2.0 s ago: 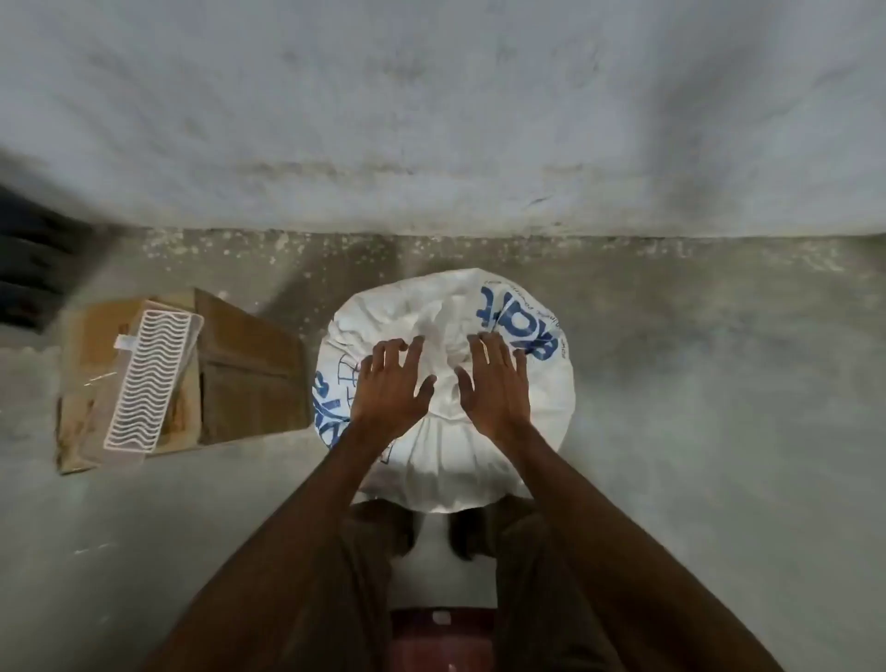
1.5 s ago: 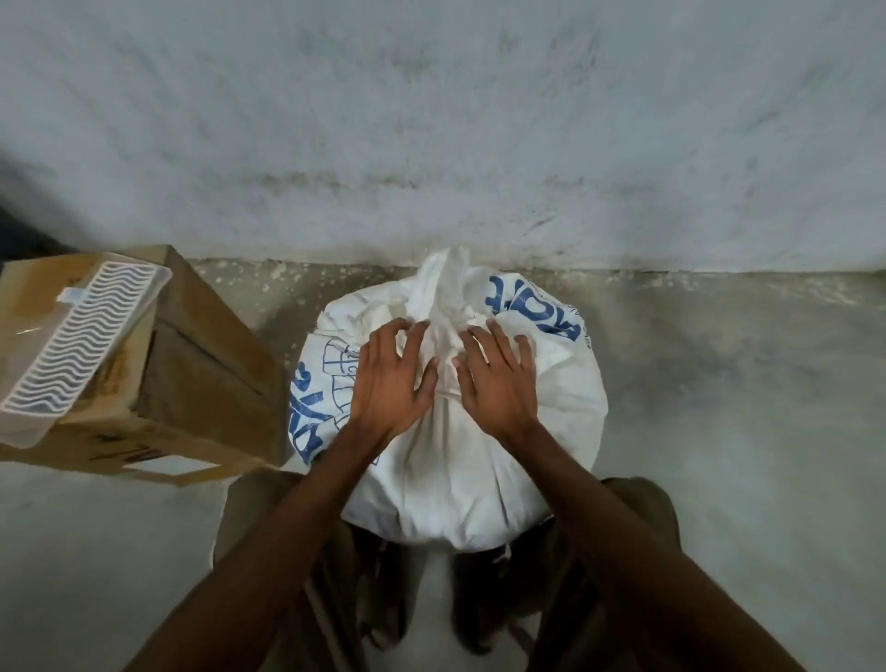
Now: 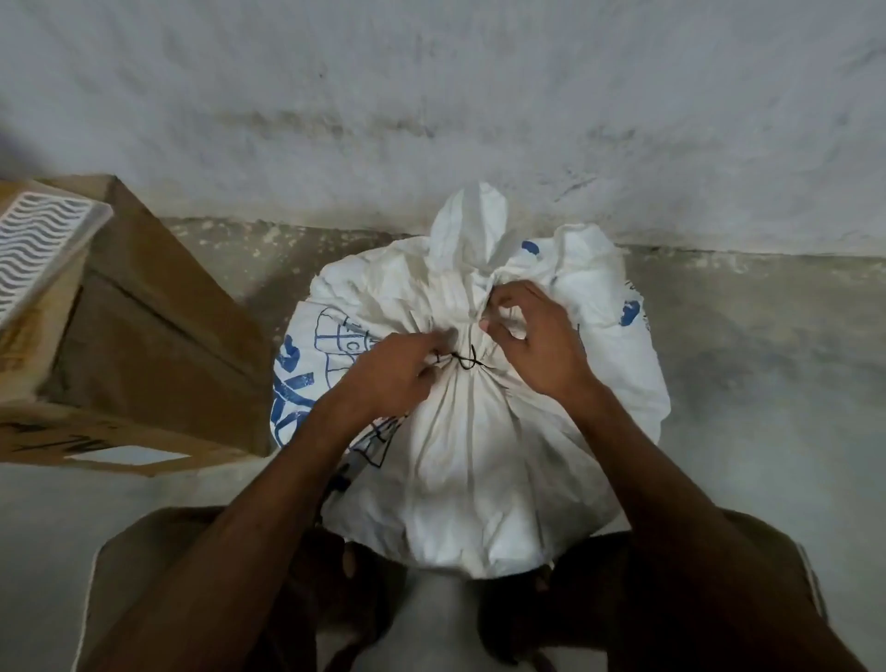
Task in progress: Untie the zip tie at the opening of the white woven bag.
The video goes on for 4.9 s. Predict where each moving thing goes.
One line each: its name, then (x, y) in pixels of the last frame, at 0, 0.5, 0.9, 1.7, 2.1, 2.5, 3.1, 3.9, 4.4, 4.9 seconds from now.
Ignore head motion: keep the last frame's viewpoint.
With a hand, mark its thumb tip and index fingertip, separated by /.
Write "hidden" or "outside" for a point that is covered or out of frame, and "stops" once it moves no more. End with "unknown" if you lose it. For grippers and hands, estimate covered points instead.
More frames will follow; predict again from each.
black zip tie: (462, 359) (467, 365) (464, 364) (470, 366) (462, 365) (466, 367) (467, 375) stops
left hand: (432, 370)/(447, 344) (448, 363)/(466, 350) (437, 345)/(456, 350) (471, 344)/(473, 352) (460, 304)/(468, 331) (444, 366)/(455, 360) (457, 374)/(463, 368) (446, 369)/(457, 366) (442, 371)/(472, 382) (448, 364)/(457, 365)
right hand: (487, 321)/(492, 308) (503, 327)/(499, 315) (481, 357)/(471, 350) (482, 359)/(474, 355) (479, 359)/(477, 363) (489, 358)/(484, 368) (489, 367)/(481, 371) (496, 368)/(491, 374) (486, 370)/(483, 378) (482, 368)/(484, 381)

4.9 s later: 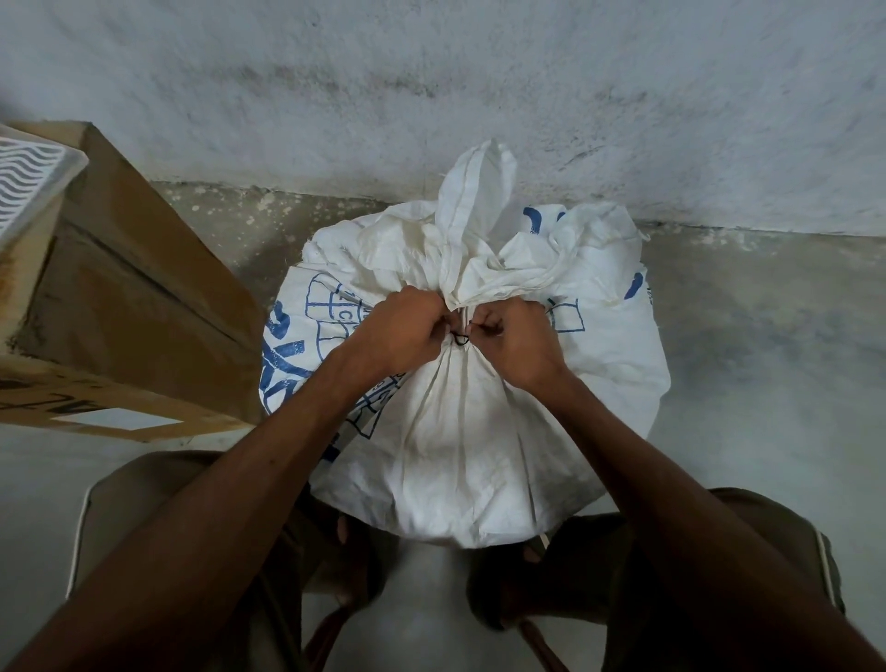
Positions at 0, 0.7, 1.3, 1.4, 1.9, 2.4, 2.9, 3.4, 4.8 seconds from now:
black zip tie: (461, 337) (468, 330) (449, 325) (450, 326) (456, 324) (465, 320) (465, 314) (468, 312) (485, 310)
left hand: (441, 324)/(451, 326) (470, 325)/(448, 323) (439, 321)/(437, 324) (440, 335)/(444, 326) (443, 330)/(443, 323) (453, 324)/(451, 321) (463, 316)/(450, 313) (455, 316)/(448, 309) (449, 305)/(450, 306)
right hand: (477, 330)/(478, 342) (479, 309)/(474, 316) (456, 330)/(448, 328) (463, 329)/(457, 331) (469, 329)/(461, 334) (477, 325)/(469, 321) (469, 318)/(466, 313) (467, 319)/(466, 310) (474, 312)/(470, 311)

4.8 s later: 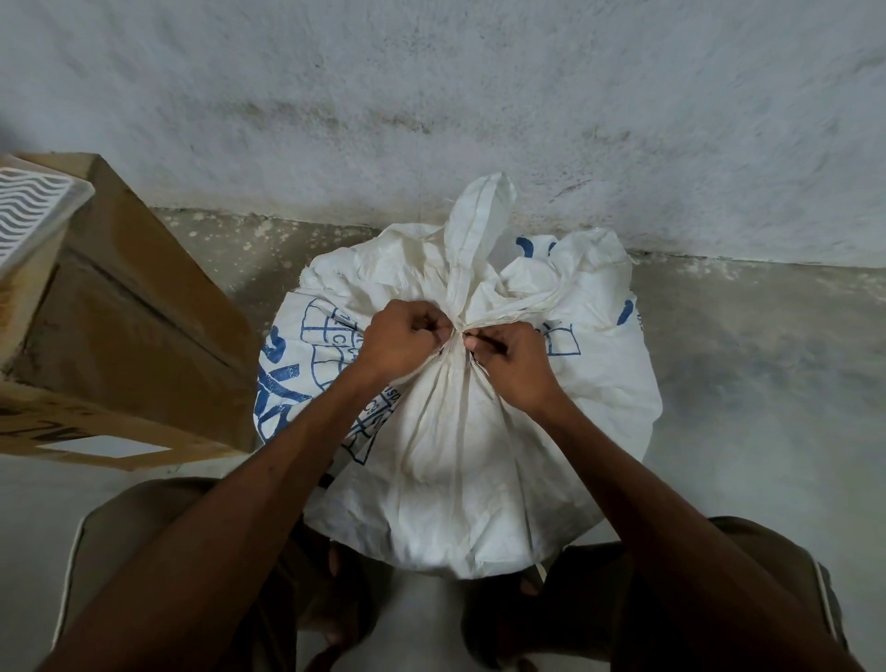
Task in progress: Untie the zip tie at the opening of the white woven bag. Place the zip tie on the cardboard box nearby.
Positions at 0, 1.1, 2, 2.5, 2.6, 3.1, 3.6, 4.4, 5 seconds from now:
white woven bag with blue print: (457, 402) (458, 401) (446, 456) (386, 359) stops
black zip tie: (480, 338) (484, 335) (501, 421) (401, 480) (347, 474) (78, 268) outside outside outside
clear plastic tray with white wavy grille: (28, 215) (28, 215) (28, 215) (28, 215) (28, 215) (28, 215) (28, 215) (17, 270) (21, 286)
left hand: (445, 334)/(446, 334) (463, 357)/(448, 344) (474, 414)/(488, 377) (377, 482)/(389, 472) (334, 482)/(343, 479) (136, 311)/(154, 315) outside outside outside
right hand: (469, 340)/(465, 339) (470, 333)/(463, 344) (536, 369)/(517, 380) (472, 372)/(465, 373) (425, 356)/(419, 366) (141, 279)/(151, 279) outside outside outside

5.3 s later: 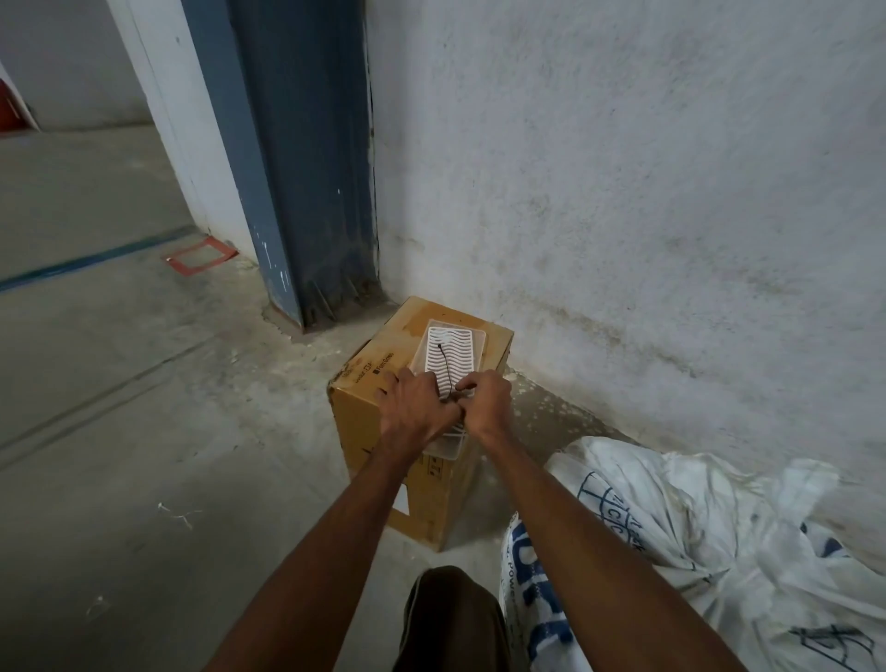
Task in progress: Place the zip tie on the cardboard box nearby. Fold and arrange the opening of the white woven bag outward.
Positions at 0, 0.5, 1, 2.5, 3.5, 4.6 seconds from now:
white woven bag with blue print: (688, 571) (688, 571) (688, 571) (688, 571) outside outside
black zip tie: (450, 384) (451, 387) (453, 385) (446, 382) (443, 405) (443, 405)
left hand: (459, 401)/(432, 392) (440, 400)/(438, 398) (437, 398)/(436, 394) (438, 400)/(432, 382) outside/(736, 644) outside
right hand: (459, 397)/(457, 387) (455, 398)/(457, 385) (450, 409)/(461, 387) (461, 410)/(465, 390) outside/(786, 661) outside

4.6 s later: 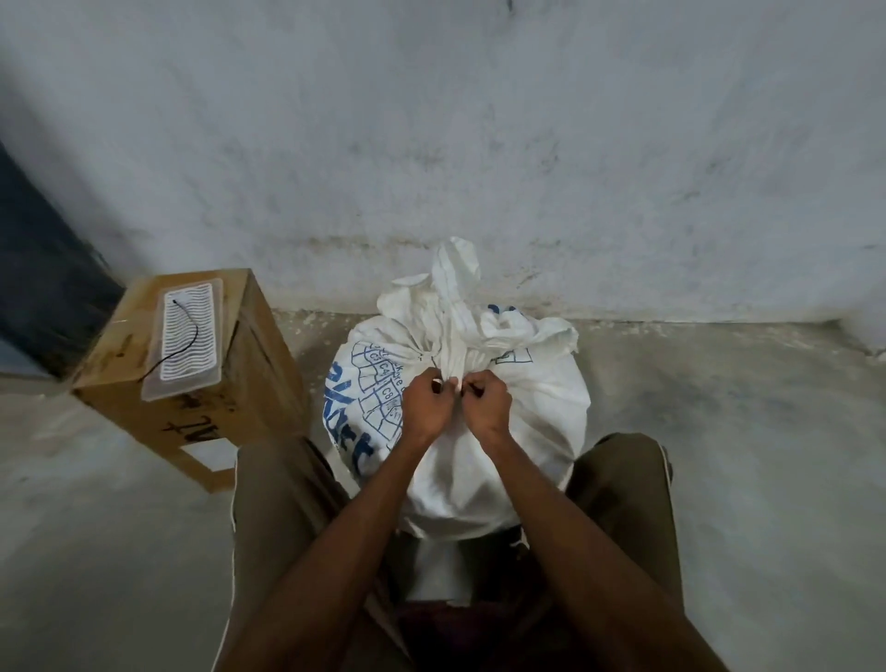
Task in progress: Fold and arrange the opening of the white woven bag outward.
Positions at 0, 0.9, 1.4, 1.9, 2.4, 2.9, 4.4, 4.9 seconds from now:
white woven bag with blue print: (455, 416) (455, 420) (452, 414) (458, 416) (453, 421) (467, 416) (459, 435) (464, 416)
left hand: (452, 379)/(449, 384) (436, 369)/(417, 365) (415, 357)/(403, 301) (421, 315)/(419, 316) (461, 291)/(478, 317) (434, 281)/(408, 247) (335, 229)/(310, 215) (244, 240)/(253, 220)
right hand: (469, 391)/(464, 383) (436, 386)/(448, 381) (466, 360)/(471, 355) (500, 312)/(499, 308) (502, 183)/(498, 225) (595, 216)/(604, 216) (585, 221)/(603, 200) (693, 231)/(702, 205)

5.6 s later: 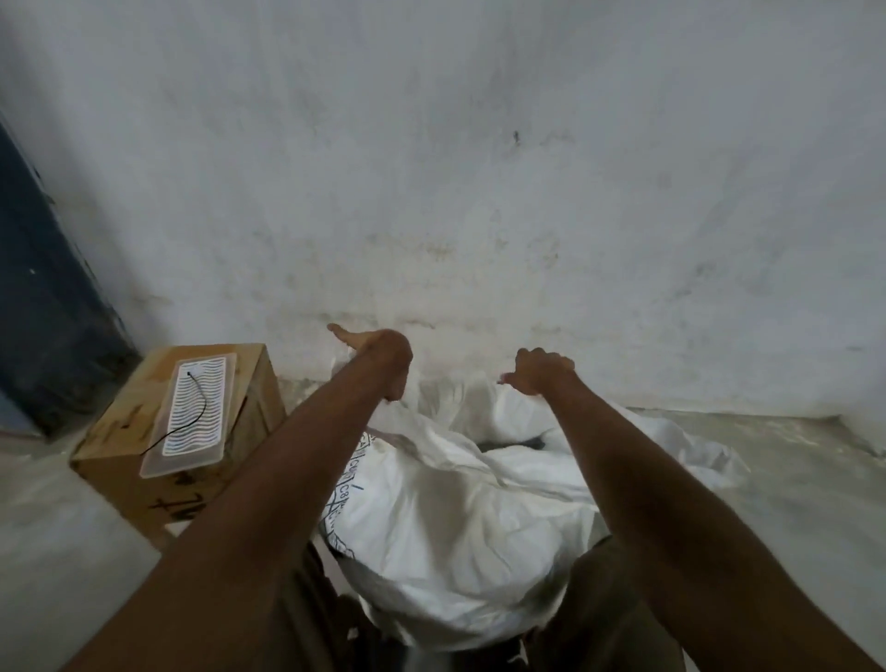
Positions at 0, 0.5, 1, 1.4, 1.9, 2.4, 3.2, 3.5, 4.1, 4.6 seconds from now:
left hand: (371, 388)/(349, 387) (413, 419)/(423, 385) (447, 426)/(426, 395) (406, 369)/(397, 373) (419, 375)/(419, 349) (421, 327)/(413, 347) (441, 338)/(435, 356) (459, 356)/(460, 344) (487, 344)/(483, 322) (493, 346)/(486, 359)
right hand: (503, 374)/(527, 360) (505, 420)/(508, 390) (504, 416)/(500, 391) (501, 376)/(515, 353) (568, 339)/(565, 320) (476, 333)/(482, 331) (461, 343)/(472, 355) (479, 339)/(482, 349) (516, 331)/(520, 349) (516, 377)/(537, 381)

